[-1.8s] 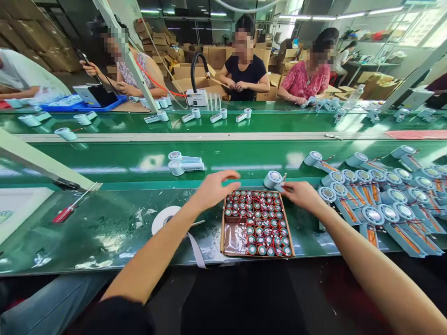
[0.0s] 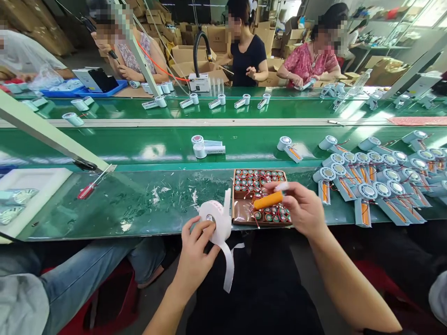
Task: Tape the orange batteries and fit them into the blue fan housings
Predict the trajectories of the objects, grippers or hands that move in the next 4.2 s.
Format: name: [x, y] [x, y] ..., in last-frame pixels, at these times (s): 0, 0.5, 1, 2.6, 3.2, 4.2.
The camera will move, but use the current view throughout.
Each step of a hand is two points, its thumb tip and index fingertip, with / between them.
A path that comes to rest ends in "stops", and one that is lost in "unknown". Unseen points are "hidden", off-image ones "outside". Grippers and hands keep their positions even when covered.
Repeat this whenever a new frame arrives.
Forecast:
white tape roll: [214, 221] [242, 226] [218, 212] [207, 185] stops
blue fan housing: [208, 150] [208, 150] [208, 150] [263, 155] [270, 153] [270, 151]
orange battery: [267, 200] [263, 219] [360, 180] hidden [273, 153] hidden
left hand: [215, 239]/[217, 228] [227, 244]/[240, 232] [214, 234]/[215, 221] [253, 163]/[254, 159] [267, 152]/[263, 150] [230, 160]/[230, 155]
right hand: [275, 199]/[268, 197] [257, 227]/[262, 222] [351, 187]/[361, 181] unknown

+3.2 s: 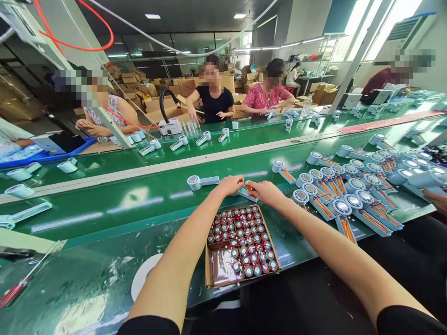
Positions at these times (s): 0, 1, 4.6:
blue fan housing: [243, 193] [246, 189] [274, 173]
left hand: [245, 187]/[241, 185] [205, 209]/[205, 201] [161, 300]/[166, 277]
right hand: [250, 194]/[247, 189] [253, 197]/[251, 196] [260, 178]/[265, 175]

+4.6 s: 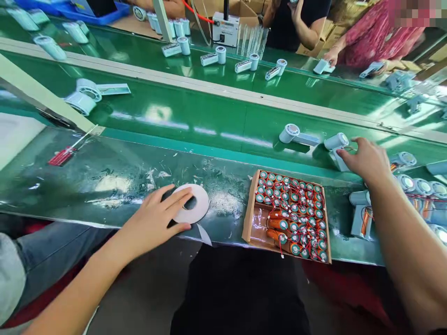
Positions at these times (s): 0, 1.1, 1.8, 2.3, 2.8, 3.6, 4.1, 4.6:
white tape roll: [189, 202] [258, 262] [280, 266] [310, 275] [206, 211] [212, 207] stops
blue fan housing: [338, 149] [384, 151] stops
blue fan housing: [298, 136] [298, 136] [298, 136] [298, 136] [298, 136] [326, 144] [318, 156] [318, 153]
orange battery: hidden [340, 284] [427, 324] [410, 292] [418, 244] [369, 221] [343, 155] [364, 161]
left hand: [190, 214]/[197, 197] [230, 263]/[254, 258] [247, 263]/[267, 261] [284, 284]/[304, 275] [199, 218]/[199, 197] [304, 149]/[304, 148] [301, 149]/[297, 147] unknown
right hand: [339, 147]/[344, 145] [311, 236]/[305, 224] [339, 264]/[335, 248] [362, 264]/[355, 235] [404, 239]/[423, 221] [344, 220]/[352, 205] [312, 155]/[310, 146] [295, 160]/[299, 158]

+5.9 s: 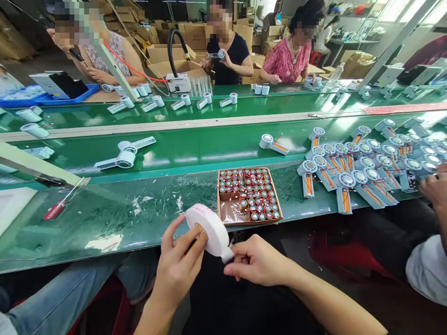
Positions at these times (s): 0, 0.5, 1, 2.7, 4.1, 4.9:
white tape roll: [207, 230] [199, 235] [221, 233] [183, 218] stops
blue fan housing: [119, 161] [119, 161] [119, 161] [208, 139] [245, 151] [250, 153]
orange battery: hidden hidden [260, 225] [334, 204] [275, 161] [288, 154]
left hand: [194, 241]/[202, 237] [200, 247]/[203, 238] [205, 248]/[221, 237] [195, 159]/[201, 148] [237, 155]/[237, 158] [241, 157]/[243, 158]
right hand: [224, 281]/[228, 268] [241, 207]/[242, 203] [252, 224]/[257, 210] [329, 201]/[335, 193] [270, 176]/[272, 160] [283, 165]/[285, 153]

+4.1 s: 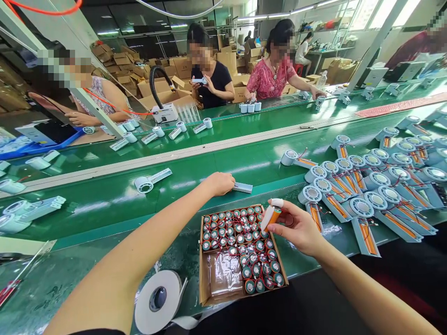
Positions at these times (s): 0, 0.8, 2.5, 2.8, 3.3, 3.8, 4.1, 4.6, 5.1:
white tape roll: [158, 300] [158, 300] [170, 291] [186, 297] [189, 304] [204, 295] [207, 297] [201, 293] [209, 298]
blue fan housing: [237, 186] [244, 187] [253, 176] [263, 178] stops
orange battery: [271, 217] [286, 202] [259, 182] [270, 197] stops
left hand: [230, 188]/[231, 190] [235, 189]/[238, 189] [167, 325]/[171, 301] outside/[173, 333] outside/[183, 333] outside/[202, 325] outside/[203, 330] outside/[197, 327] outside/[205, 334]
right hand: [269, 229]/[268, 204] [283, 213]/[283, 191] [254, 186]/[256, 183] outside [235, 269]/[241, 258] [233, 267]/[234, 254] [237, 258]/[233, 249] [223, 278]/[228, 271] [226, 278]/[231, 277]

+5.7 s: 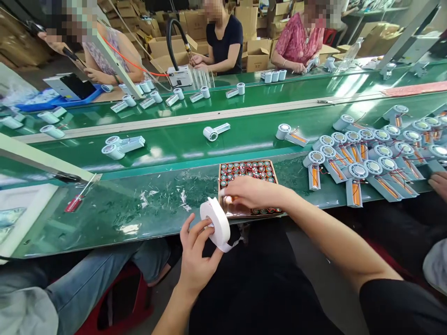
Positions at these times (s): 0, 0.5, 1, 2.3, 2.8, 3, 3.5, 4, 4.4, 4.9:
white tape roll: [214, 223] [228, 223] [238, 216] [160, 204] stops
blue fan housing: [214, 131] [214, 131] [214, 131] [221, 127] [252, 152] [249, 141] [256, 139] [259, 141] stops
orange battery: hidden [248, 214] [261, 206] hidden hidden hidden [285, 148] [266, 146] [267, 147] [269, 148]
left hand: [218, 240]/[215, 232] [222, 238]/[232, 229] [228, 235]/[241, 227] [231, 141]/[227, 136] [239, 161]/[246, 161] [239, 156]/[244, 154] [260, 150]/[257, 145] [264, 143]/[261, 141] [266, 140]/[264, 138] [266, 139]/[262, 137]
right hand: [235, 201]/[228, 201] [253, 220]/[259, 216] [261, 213]/[259, 199] unknown

